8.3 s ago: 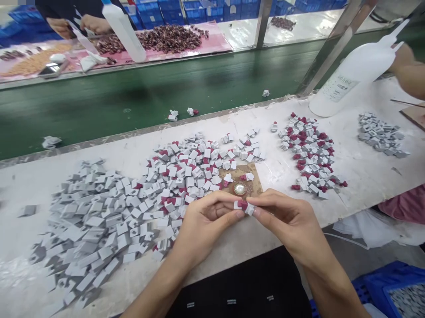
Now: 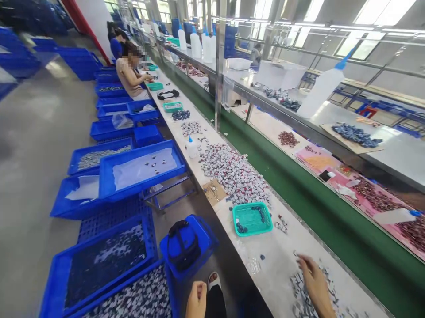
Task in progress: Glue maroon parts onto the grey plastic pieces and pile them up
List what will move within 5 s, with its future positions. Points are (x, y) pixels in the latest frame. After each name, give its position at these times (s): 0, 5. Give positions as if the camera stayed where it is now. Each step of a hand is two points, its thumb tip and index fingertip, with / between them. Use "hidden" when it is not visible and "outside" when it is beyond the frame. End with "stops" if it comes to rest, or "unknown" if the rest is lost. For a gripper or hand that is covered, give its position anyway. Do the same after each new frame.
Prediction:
glue-stained cardboard sheet: (214, 192) (223, 228)
left hand: (208, 274)/(207, 281) (223, 211)/(226, 215)

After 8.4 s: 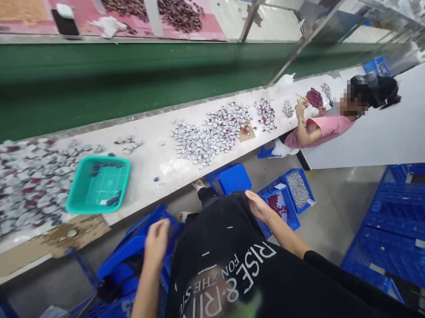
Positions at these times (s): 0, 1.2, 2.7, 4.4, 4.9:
left hand: (185, 201)/(182, 199) (247, 194)/(246, 196) (193, 198)/(187, 197) (237, 158)/(236, 156) (227, 145)/(224, 142)
right hand: (241, 191)/(237, 190) (265, 191)/(260, 187) (270, 167)/(267, 167) (266, 142)/(264, 142) (256, 128)/(252, 123)

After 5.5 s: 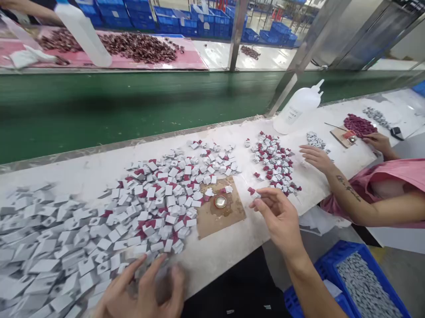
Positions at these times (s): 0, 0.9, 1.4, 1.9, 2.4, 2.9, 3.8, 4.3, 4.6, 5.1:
maroon and grey plastic part: (254, 193) (249, 202) (247, 205) (250, 208) (249, 207) (248, 206) (231, 212) (228, 210) (236, 217) (235, 242)
grey plastic piece: hidden hidden hidden hidden hidden hidden (178, 289) (197, 270) (211, 245) (225, 241)
left hand: (171, 266)/(164, 260) (176, 261)/(172, 251) (176, 270)/(178, 261) (168, 284)/(163, 270) (151, 306)/(151, 292) (149, 311)/(150, 295) (182, 290)/(179, 281) (203, 276)/(197, 263) (219, 248)/(215, 239) (233, 242)/(231, 235)
right hand: (255, 198)/(255, 194) (252, 209)/(252, 202) (251, 210)/(248, 203) (250, 212)/(249, 204) (250, 213)/(250, 203) (248, 213)/(250, 203) (231, 215)/(232, 207) (231, 214)/(229, 207) (237, 222)/(235, 208) (237, 244)/(232, 236)

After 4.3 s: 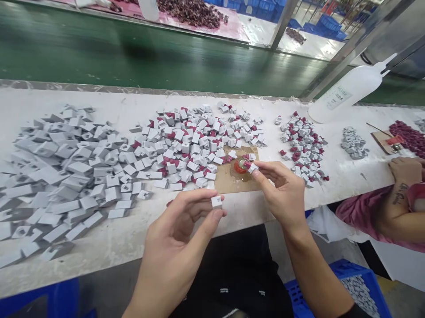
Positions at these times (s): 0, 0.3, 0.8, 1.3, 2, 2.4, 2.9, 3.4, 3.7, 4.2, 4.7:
maroon and grey plastic part: (250, 166) (262, 168) (260, 186) (224, 151) hidden hidden hidden hidden hidden hidden hidden
grey plastic piece: (216, 201) (235, 181) (249, 183) (219, 151) hidden hidden hidden hidden hidden hidden hidden
maroon and grey plastic part: hidden hidden hidden hidden hidden (273, 191) (273, 188) (259, 172) (251, 168) (251, 166) (260, 186)
grey plastic piece: hidden hidden hidden hidden hidden hidden hidden (148, 227) (150, 232) (165, 223) (242, 187)
left hand: (222, 207)/(216, 196) (245, 184)/(239, 179) (259, 184)/(256, 180) (223, 155)/(222, 153) (130, 191)/(128, 179) (118, 199)/(122, 187) (123, 193)/(117, 194) (144, 239)/(147, 234) (145, 239)/(142, 235) (168, 229)/(165, 215) (250, 189)/(249, 183)
right hand: (253, 169)/(251, 164) (263, 172)/(262, 160) (262, 189)/(259, 179) (285, 165)/(280, 152) (287, 193)/(277, 186) (277, 200)/(271, 196) (278, 195)/(275, 189) (261, 175)/(258, 169) (256, 172)/(249, 167) (257, 170)/(250, 164) (262, 190)/(259, 180)

